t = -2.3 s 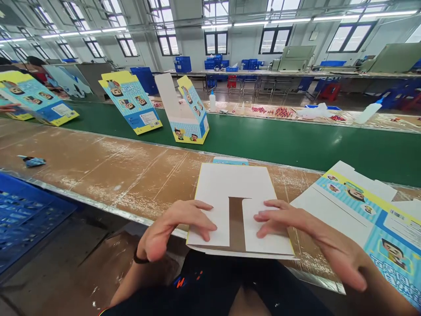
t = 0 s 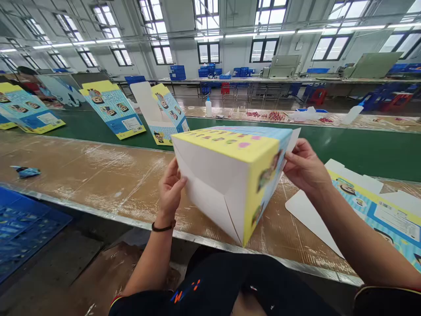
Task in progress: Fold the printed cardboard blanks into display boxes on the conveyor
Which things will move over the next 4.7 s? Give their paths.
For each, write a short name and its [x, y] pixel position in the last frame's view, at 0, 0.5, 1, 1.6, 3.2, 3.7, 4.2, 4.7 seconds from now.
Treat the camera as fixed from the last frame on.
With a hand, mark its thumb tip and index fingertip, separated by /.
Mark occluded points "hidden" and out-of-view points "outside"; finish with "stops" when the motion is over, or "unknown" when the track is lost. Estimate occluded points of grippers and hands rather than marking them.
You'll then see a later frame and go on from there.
blue and yellow printed cardboard box: [234, 176] [261, 117] [253, 124] [227, 127] stops
blue and yellow printed cardboard box: [362, 211] [362, 211] [362, 211] [362, 211] [420, 192] [289, 132] [239, 146] [243, 154]
left hand: [186, 178]/[178, 156] [213, 195]/[217, 189] [211, 195]/[215, 189] [208, 192]/[210, 189] [209, 180]/[207, 174] [206, 100]/[208, 99] [203, 136]/[195, 128] [207, 158]/[203, 142]
right hand: [283, 153]/[288, 149] [252, 136]/[247, 136] [245, 138]/[235, 127] [266, 159]/[268, 152] outside [350, 167]/[333, 167] [269, 206]/[284, 163] [270, 199]/[284, 149]

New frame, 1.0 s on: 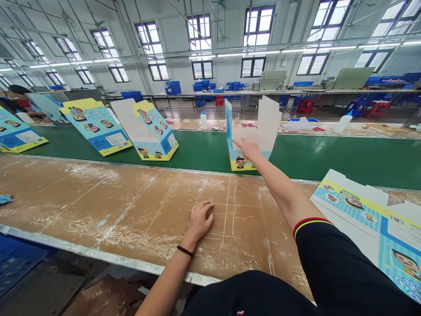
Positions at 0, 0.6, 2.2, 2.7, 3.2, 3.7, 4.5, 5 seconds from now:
blue and yellow printed cardboard box: [250, 138] [224, 143] stops
blue and yellow printed cardboard box: [372, 233] [372, 233] outside [328, 162] [250, 182] hidden hidden [247, 244]
left hand: [209, 213]/[214, 206] [206, 211]/[207, 207] [207, 198]/[204, 191] [201, 116]/[203, 114] [199, 152]/[190, 144] [204, 180]/[198, 161] [185, 194]/[214, 199] [229, 204]/[211, 221]
right hand: [242, 151]/[231, 140] [265, 172]/[267, 164] outside [363, 188]/[345, 189] [275, 231]/[287, 182] [276, 223]/[286, 165] [380, 240]/[307, 222] [243, 213]/[245, 218]

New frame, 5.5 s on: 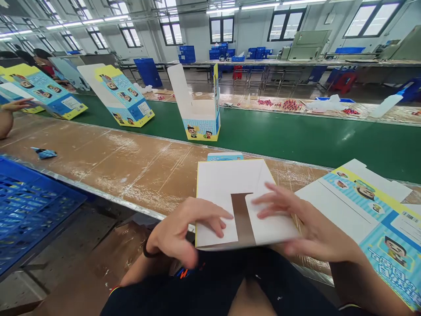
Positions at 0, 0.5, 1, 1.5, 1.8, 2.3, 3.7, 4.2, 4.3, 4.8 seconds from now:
blue and yellow printed cardboard box: [240, 202] [236, 197] [238, 196] [236, 213] [229, 174] [233, 172] [286, 115] stops
blue and yellow printed cardboard box: [365, 219] [365, 219] [365, 219] [365, 219] [365, 219] [365, 219] [370, 231] [365, 230] [363, 229] outside
left hand: [209, 258]/[235, 217] [222, 218]/[232, 214] [221, 214]/[221, 179] [198, 213]/[193, 172] [191, 188]/[177, 156] [208, 183]/[203, 168] [205, 182]/[200, 175] [203, 181]/[199, 176] [203, 181]/[199, 175] [209, 170]/[206, 163]
right hand: [288, 246]/[267, 178] [253, 216]/[238, 209] [257, 211]/[247, 196] [262, 201]/[254, 203] [266, 177]/[277, 154] [263, 170]/[259, 162] [381, 210]/[418, 228] unknown

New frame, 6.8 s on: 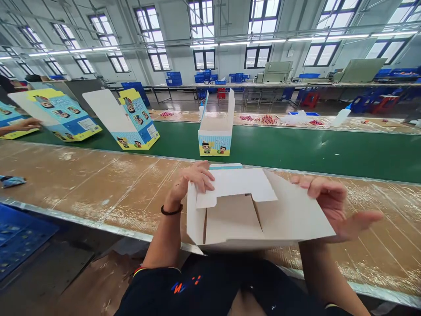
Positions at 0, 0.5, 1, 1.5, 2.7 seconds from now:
blue and yellow printed cardboard box: [243, 206] [238, 210] [235, 204] [235, 205] [251, 138]
left hand: [185, 178]/[203, 198] [230, 203]/[232, 207] [213, 214]/[226, 192] [214, 216]/[207, 181] [172, 205]/[167, 190]
right hand: [382, 211]/[320, 196] [244, 203]/[240, 203] [257, 219]/[243, 200] [260, 216]/[247, 206] [247, 139]/[253, 133]

